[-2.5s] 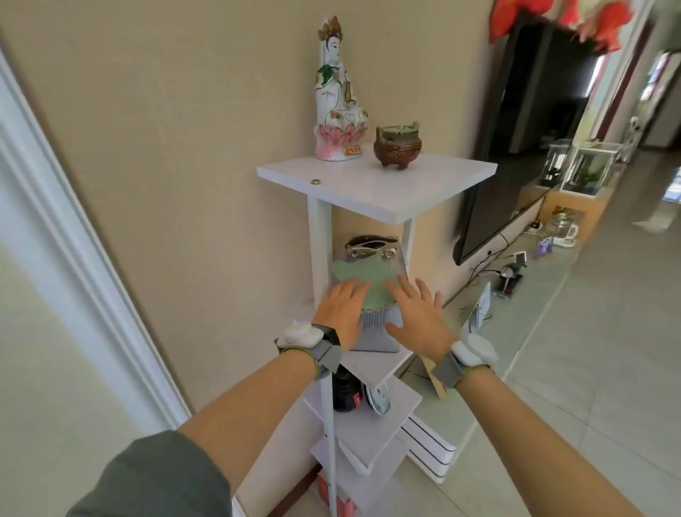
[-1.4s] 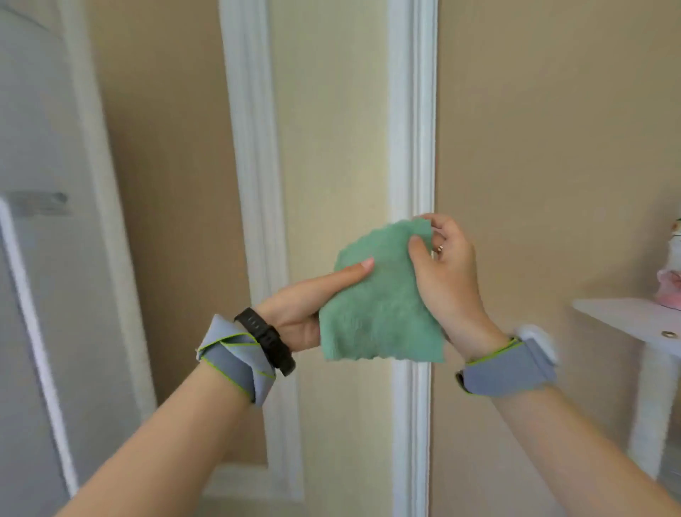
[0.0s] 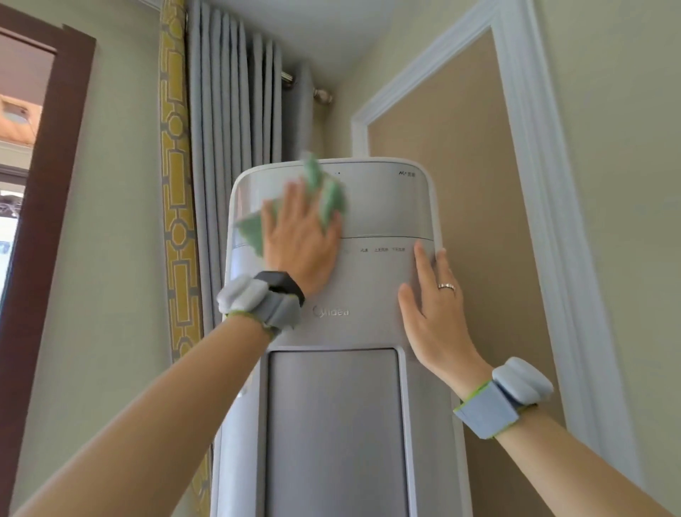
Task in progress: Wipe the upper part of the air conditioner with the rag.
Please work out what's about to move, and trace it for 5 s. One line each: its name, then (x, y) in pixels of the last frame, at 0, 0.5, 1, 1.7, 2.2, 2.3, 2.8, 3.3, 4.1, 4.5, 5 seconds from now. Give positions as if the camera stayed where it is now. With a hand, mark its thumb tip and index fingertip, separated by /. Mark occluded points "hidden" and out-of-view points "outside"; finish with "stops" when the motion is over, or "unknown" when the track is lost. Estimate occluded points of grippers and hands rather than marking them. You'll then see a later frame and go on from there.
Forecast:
green cleaning rag: (298, 208) (400, 209) (431, 247) (328, 161) (295, 164) (367, 221) (319, 203) (275, 240) (228, 178) (290, 232) (376, 229)
left hand: (332, 210)/(317, 177) (435, 237)/(443, 210) (447, 271)/(451, 258) (363, 171)/(348, 136) (331, 176)/(310, 145) (392, 249)/(396, 209) (347, 224)/(342, 185) (305, 257)/(295, 215) (247, 185)/(245, 177) (318, 253)/(313, 212) (390, 256)/(397, 218)
right hand: (404, 281)/(417, 240) (424, 286)/(438, 251) (448, 293)/(440, 268) (448, 304)/(451, 289) (440, 305)/(451, 289) (436, 305)/(451, 291) (436, 309)/(451, 292) (436, 310)/(450, 293) (430, 323)/(450, 301) (433, 325)/(449, 300) (467, 331)/(440, 321)

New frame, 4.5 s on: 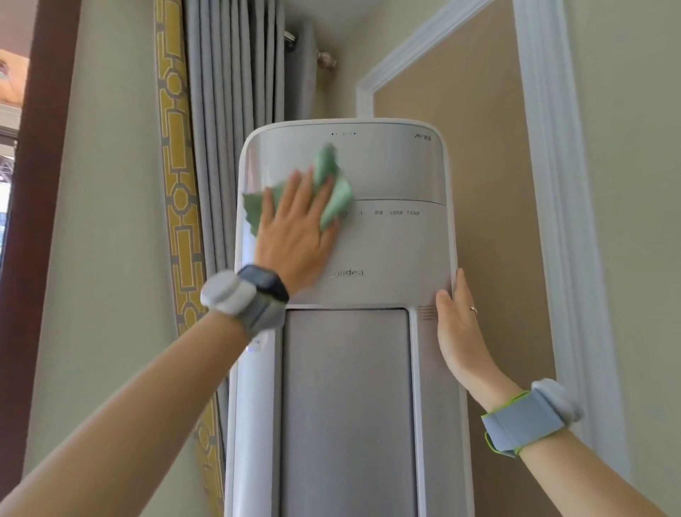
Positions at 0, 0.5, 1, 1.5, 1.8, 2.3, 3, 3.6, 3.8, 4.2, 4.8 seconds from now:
green cleaning rag: (303, 194) (390, 194) (411, 246) (336, 242) (375, 293) (272, 268) (231, 293) (267, 334) (277, 393) (369, 352) (399, 310)
left hand: (333, 216)/(327, 173) (404, 221)/(412, 183) (414, 271)/(426, 239) (364, 261)/(358, 219) (386, 320)/(388, 279) (305, 278)/(278, 244) (245, 302)/(238, 286) (297, 353)/(274, 313) (311, 417)/(302, 370) (392, 383)/(397, 338) (422, 334)/(424, 290)
right hand: (443, 290)/(458, 266) (475, 296)/(449, 286) (491, 317)/(454, 314) (474, 325)/(455, 313) (462, 332)/(466, 313) (457, 332)/(462, 310) (454, 388)/(463, 352) (447, 416)/(463, 378) (446, 417)/(462, 379) (445, 417)/(462, 380) (475, 417)/(463, 383)

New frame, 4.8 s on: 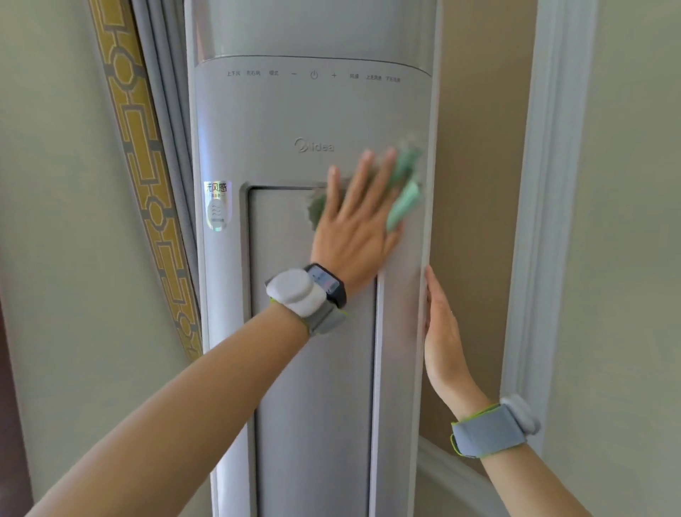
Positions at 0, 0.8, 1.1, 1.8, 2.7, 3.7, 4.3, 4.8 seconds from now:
green cleaning rag: (370, 192) (396, 381) (339, 214) (299, 357) (168, 200) (198, 351) (236, 399) (248, 473)
left hand: (392, 216)/(397, 171) (397, 402)/(411, 383) (368, 243)/(368, 199) (316, 377)/(325, 335) (197, 216)/(160, 190) (220, 371)/(210, 342) (253, 412)/(253, 377) (267, 484)/(275, 447)
right hand: (432, 294)/(426, 268) (451, 310)/(422, 303) (445, 316)/(421, 302) (416, 334)/(426, 310) (417, 336)/(425, 310) (402, 389)/(420, 354) stops

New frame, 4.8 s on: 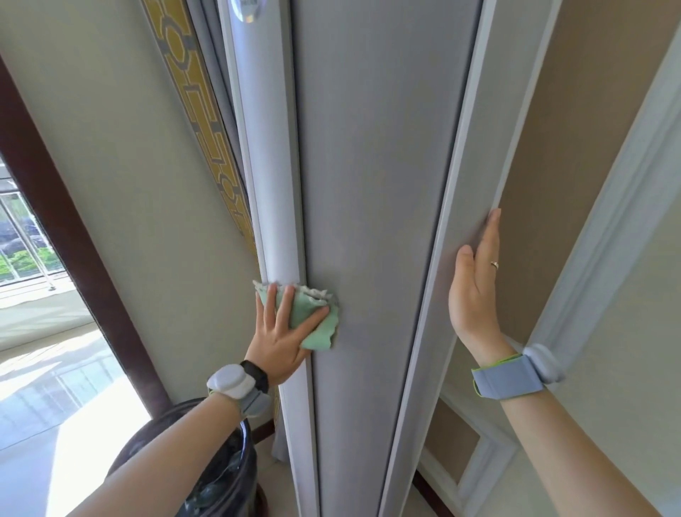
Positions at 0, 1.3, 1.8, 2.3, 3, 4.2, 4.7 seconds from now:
green cleaning rag: (300, 313) (415, 171) (451, 285) (422, 377) (375, 328) (264, 334) (260, 329)
left hand: (318, 324)/(325, 295) (438, 205)/(443, 154) (446, 295)/(470, 275) (414, 389)/(435, 378) (367, 343)/(398, 325) (287, 344)/(270, 329) (284, 343)/(271, 331)
right hand: (468, 249)/(494, 213) (488, 262)/(473, 244) (519, 275)/(474, 275) (510, 279)/(472, 272) (478, 306)/(473, 288) (465, 317)/(472, 298) (452, 348)/(461, 325)

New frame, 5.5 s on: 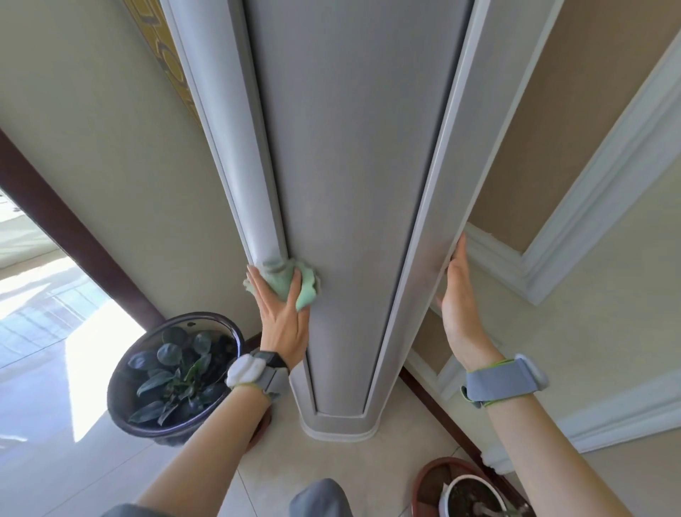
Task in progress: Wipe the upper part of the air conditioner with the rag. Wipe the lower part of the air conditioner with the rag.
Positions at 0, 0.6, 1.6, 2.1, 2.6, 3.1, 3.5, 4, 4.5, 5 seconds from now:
green cleaning rag: (284, 282) (355, 298) (378, 331) (449, 347) (405, 312) (400, 326) (413, 309) (405, 337) (395, 320) (356, 327)
left hand: (300, 295)/(299, 265) (349, 312)/(365, 287) (384, 313)/(381, 312) (320, 282)/(326, 293) (248, 282)/(258, 279) (250, 284)/(266, 288) (261, 308)/(273, 312) (274, 326)/(280, 328) (269, 318)/(281, 305) (273, 318)/(268, 303)
right hand: (454, 258)/(462, 231) (453, 261)/(461, 235) (397, 313)/(404, 289) (454, 319)/(446, 326) (417, 307)/(432, 299) (413, 324)/(425, 317) (410, 305)/(431, 292) (397, 334)/(414, 318) (376, 333)/(380, 339) (353, 344)/(355, 345)

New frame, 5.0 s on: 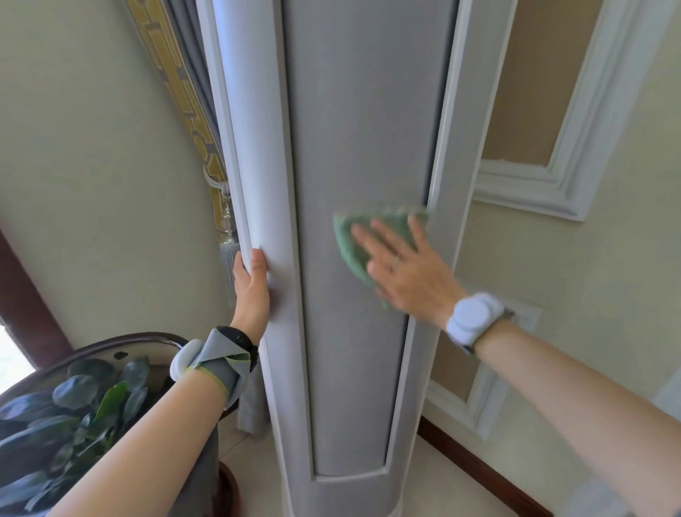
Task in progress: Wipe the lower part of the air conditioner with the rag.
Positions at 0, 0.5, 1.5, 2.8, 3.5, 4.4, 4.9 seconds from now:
green cleaning rag: (378, 240) (341, 310) (274, 289) (287, 424) (331, 410) (376, 378) (417, 405)
left hand: (252, 250)/(243, 249) (235, 265)/(246, 253) (220, 277)/(254, 265) (250, 371)/(274, 366) (273, 391)/(268, 382) (275, 389)/(275, 376) (273, 391)/(270, 379)
right hand: (375, 271)/(380, 269) (360, 323)/(350, 319) (277, 319)/(268, 300) (300, 432)/(280, 421) (342, 410)/(342, 415) (373, 384)/(374, 382) (435, 406)/(430, 409)

